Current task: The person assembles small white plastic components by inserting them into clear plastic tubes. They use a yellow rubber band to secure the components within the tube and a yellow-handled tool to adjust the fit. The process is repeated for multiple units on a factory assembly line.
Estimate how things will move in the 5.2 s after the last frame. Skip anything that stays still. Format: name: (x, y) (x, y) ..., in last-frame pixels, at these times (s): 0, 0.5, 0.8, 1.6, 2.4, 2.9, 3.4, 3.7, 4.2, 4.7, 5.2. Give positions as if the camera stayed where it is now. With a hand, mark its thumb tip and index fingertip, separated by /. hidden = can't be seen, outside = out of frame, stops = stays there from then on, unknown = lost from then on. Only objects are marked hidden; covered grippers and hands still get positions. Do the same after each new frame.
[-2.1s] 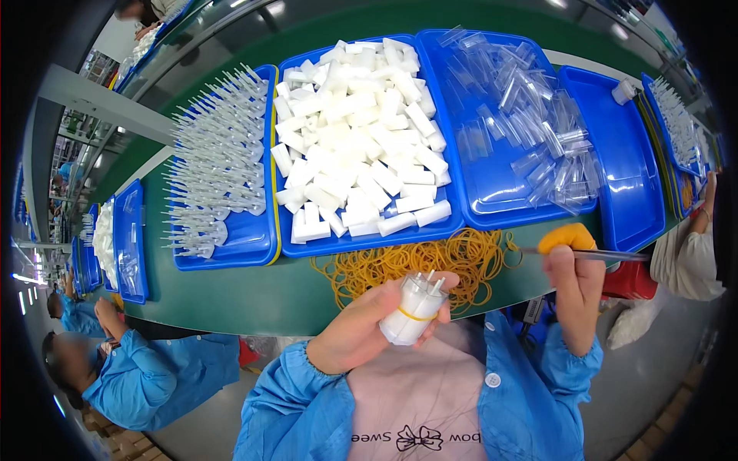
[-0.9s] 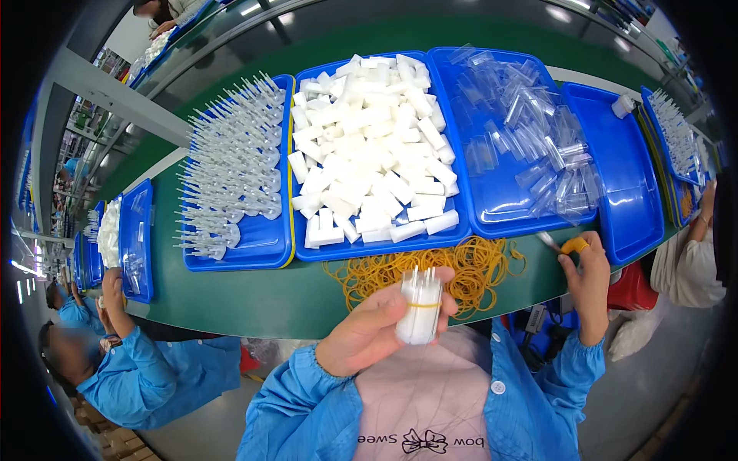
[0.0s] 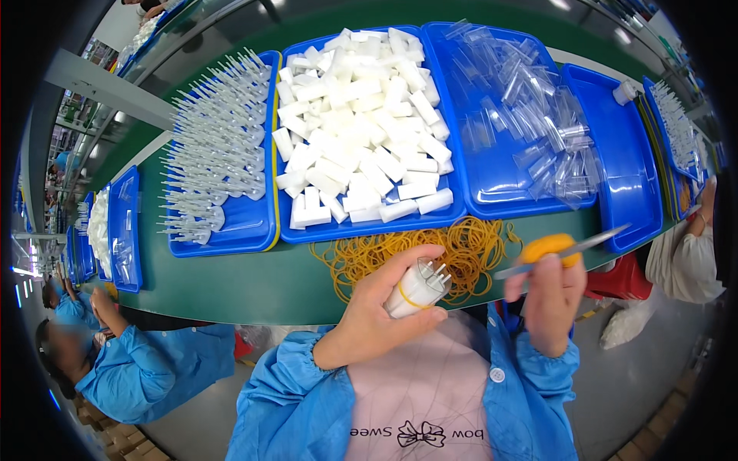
rubber-banded white assembly: (415, 290) (414, 296) (410, 295) (402, 282) (431, 298) (438, 298) (438, 291) (440, 296) (442, 284) (441, 290) (438, 290)
metal tweezers: (563, 252) (500, 241) (497, 252) (568, 244) stops
left hand: (440, 318)/(435, 251) (436, 319)/(430, 255) (435, 318)/(430, 257) (384, 269)/(420, 233) (415, 293)/(452, 266) (432, 301)/(448, 254) (433, 292)/(456, 256) (427, 300)/(455, 267) (429, 286)/(449, 252) (428, 291)/(453, 257) (427, 292)/(445, 247)
right hand: (544, 252)/(530, 247) (474, 256)/(458, 258) (458, 274)/(449, 273) (582, 244)/(591, 226) (436, 330)/(444, 259) (436, 326)/(449, 266) (438, 326)/(452, 256) (434, 332)/(450, 263) (428, 327)/(450, 254) (432, 321)/(449, 254) (429, 320)/(444, 255)

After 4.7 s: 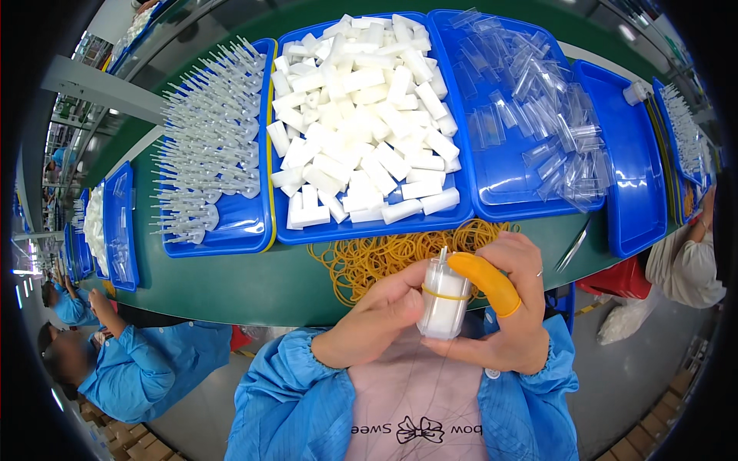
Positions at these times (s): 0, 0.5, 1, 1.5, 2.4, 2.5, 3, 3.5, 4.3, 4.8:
rubber-banded white assembly: (445, 296) (442, 296) (439, 291) (444, 297) (454, 322) (469, 317) (640, 93) (633, 92) stops
gray pronged plastic base: hidden hidden hidden hidden hidden hidden hidden hidden (247, 181) (241, 226)
white plastic piece: hidden hidden hidden hidden hidden hidden hidden hidden (430, 99) (513, 218)
left hand: (434, 304)/(459, 263) (433, 305)/(451, 252) (410, 288)/(454, 258) (430, 307)/(461, 267) (445, 336)/(456, 273) (450, 340)/(451, 270) (345, 286)/(342, 268) (279, 245)/(267, 239) (258, 200)/(239, 191) (238, 243)/(232, 219)
right hand: (436, 331)/(457, 265) (433, 329)/(451, 266) (452, 332)/(461, 255) (443, 348)/(454, 261) (467, 351)/(464, 277) (491, 338)/(494, 275) (637, 97)/(648, 87) (632, 79)/(640, 56) (436, 110)/(448, 99) (523, 213)/(518, 189)

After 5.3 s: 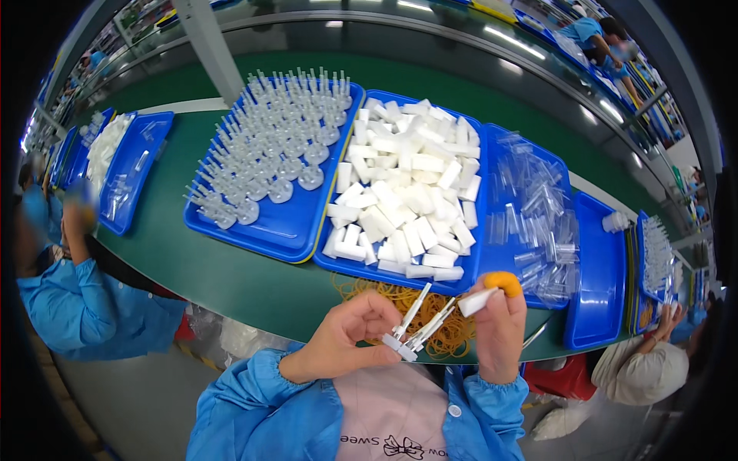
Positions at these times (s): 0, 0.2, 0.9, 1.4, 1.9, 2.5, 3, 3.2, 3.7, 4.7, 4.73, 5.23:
gray pronged plastic base: (404, 342) (407, 345) (403, 339) (392, 318) (393, 325) (399, 339) (404, 345) (402, 348) (364, 302) (388, 343) stops
white plastic piece: (476, 302) (468, 299) (439, 333) (415, 304) (419, 318) (427, 334) hidden hidden hidden hidden hidden hidden
white plastic piece: (447, 274) (447, 274) (447, 274) (448, 274) (479, 279) (462, 299) (431, 337) (421, 345) (384, 292) hidden hidden hidden
white plastic piece: (420, 272) (420, 272) (420, 272) (420, 272) (420, 272) (420, 272) (420, 272) (420, 272) (415, 278) (452, 299) (450, 301) (408, 330)
left hand: (395, 358)/(397, 324) (397, 359)/(399, 333) (396, 349)/(399, 327) (387, 330)/(384, 309) (387, 328)/(387, 313) (391, 342)/(400, 326) (401, 353)/(400, 335) (400, 353)/(399, 337) (358, 304)/(360, 288) (372, 348)/(391, 342) (371, 349)/(392, 343) (385, 334)/(394, 315)
right hand: (496, 291)/(486, 280) (487, 289)/(481, 272) (456, 327)/(460, 314) (454, 284)/(464, 267) (477, 287)/(484, 274) (481, 286)/(461, 280) (447, 325)/(450, 315) (431, 336)/(435, 325) (416, 289)/(425, 271) (460, 294)/(456, 285) (459, 294)/(455, 285) (418, 333)/(418, 317)

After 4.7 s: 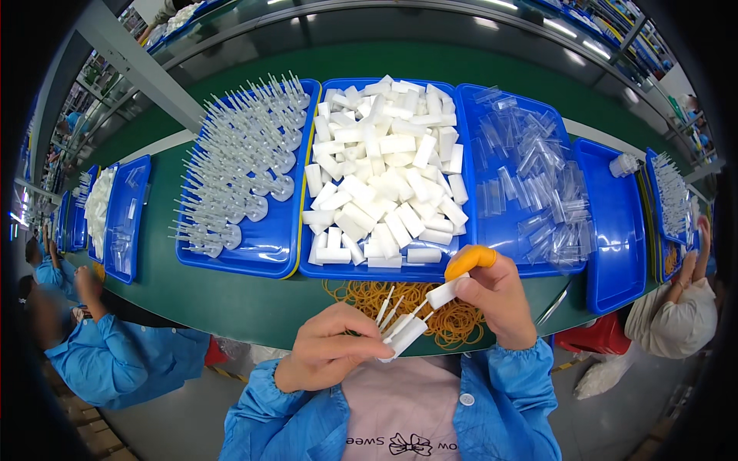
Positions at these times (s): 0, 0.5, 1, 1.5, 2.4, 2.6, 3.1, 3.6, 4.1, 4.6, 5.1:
gray pronged plastic base: (386, 347) (389, 341) (375, 321) (395, 341) (403, 340) (405, 343) (401, 346) (376, 338) (387, 331) (394, 339) (402, 349)
white plastic piece: (445, 293) (405, 330) (394, 304) hidden hidden hidden hidden hidden hidden hidden hidden
white plastic piece: (424, 256) (424, 256) (420, 266) (454, 268) (449, 286) (443, 299) (412, 334) (391, 324) hidden hidden hidden
white plastic piece: hidden hidden hidden hidden hidden hidden hidden hidden (431, 248) (426, 294) (403, 324)
left hand: (371, 354)/(388, 348) (383, 337)/(387, 317) (367, 321)/(372, 310) (379, 346)/(397, 339) (377, 356)/(406, 349) (381, 359)/(407, 351) (394, 340)/(395, 330) (363, 340)/(373, 329) (365, 347)/(388, 337) (372, 353)/(398, 343) (395, 364)/(381, 328)
right hand: (454, 283)/(450, 273) (414, 333)/(413, 315) (417, 281)/(420, 259) (469, 255)/(452, 255) (458, 279)/(460, 267) (453, 294)/(454, 282) (422, 333)/(419, 316) (406, 263)/(389, 250) (432, 245)/(434, 220) (432, 277)/(429, 270) (411, 327)/(415, 313)

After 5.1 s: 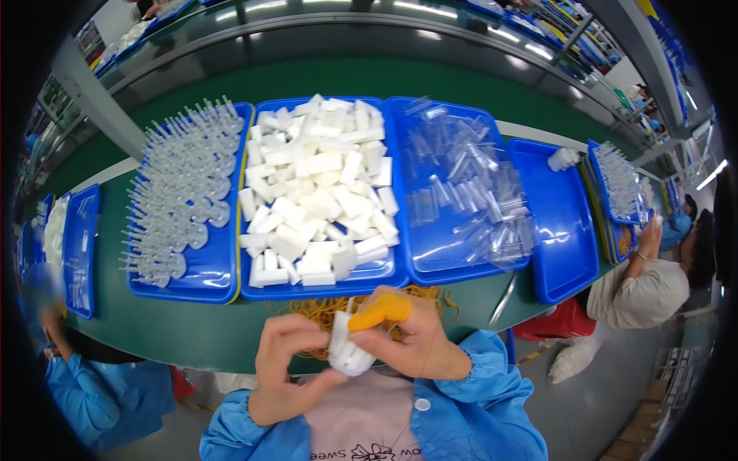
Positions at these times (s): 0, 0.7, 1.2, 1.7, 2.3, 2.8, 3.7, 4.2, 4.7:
gray pronged plastic base: (347, 362) (309, 337) (302, 336) (303, 342) (323, 340) (333, 352) (330, 353) (333, 349) (341, 348)
white plastic piece: (344, 338) (301, 318) hidden hidden hidden hidden hidden hidden hidden
clear plastic tube: hidden hidden hidden (443, 257) (433, 308) (413, 328) (401, 338) (399, 334) (404, 324)
left hand: (345, 377)/(323, 343) (313, 346)/(290, 302) (305, 346)/(282, 301) (302, 349)/(281, 305) (327, 354)/(320, 318) (344, 367)/(337, 332) (339, 364)/(334, 329) (347, 368)/(352, 339) (333, 355)/(332, 308)
right hand: (351, 340)/(352, 326) (489, 233)/(515, 207) (456, 265)/(458, 247) (432, 274)/(438, 253) (446, 305)/(441, 278) (418, 336)/(425, 307) (397, 350)/(416, 318) (394, 348)/(413, 314) (399, 333)/(419, 299)

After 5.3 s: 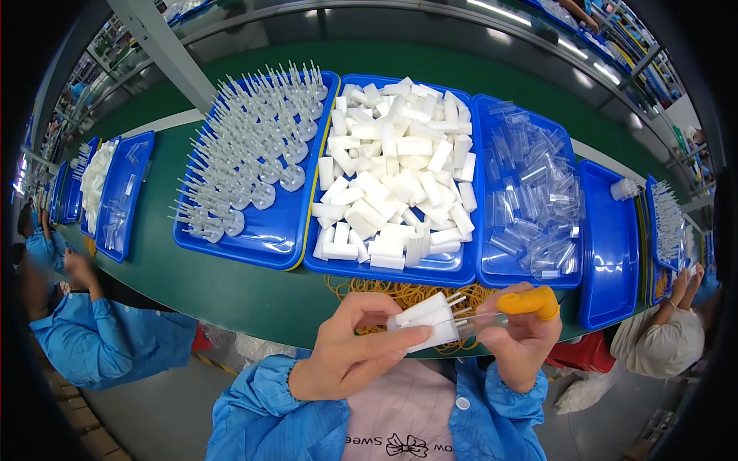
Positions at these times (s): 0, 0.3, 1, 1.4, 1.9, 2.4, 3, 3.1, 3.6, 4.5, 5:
gray pronged plastic base: (399, 330) (399, 321) (388, 314) (391, 331) (379, 306) (389, 310) (402, 325) (405, 326) (409, 322) (400, 299) (400, 312)
clear plastic tube: (480, 322) (475, 317) (456, 318) (422, 337) (412, 316) (420, 321) (433, 327) (436, 327) (438, 326) hidden hidden
clear plastic tube: hidden hidden hidden hidden (508, 245) (507, 270) (480, 296) (481, 296) (480, 300) (468, 288) (445, 308)
left hand: (399, 351)/(423, 330) (393, 330)/(402, 296) (389, 334)/(382, 294) (394, 352)/(387, 311) (381, 323)/(375, 288) (389, 330)/(383, 294) (407, 346)/(412, 299) (408, 347)/(418, 302) (410, 344)/(428, 305) (400, 320)/(399, 283) (401, 330)/(400, 290)
right hand: (475, 334)/(499, 303) (474, 326)/(490, 298) (464, 323)/(475, 306) (437, 340)/(449, 327) (507, 262)/(514, 243) (512, 277)/(526, 234) (481, 315)/(502, 272) (481, 315)/(503, 273) (486, 314)/(503, 275) (485, 290)/(491, 265) (459, 318)/(467, 302)

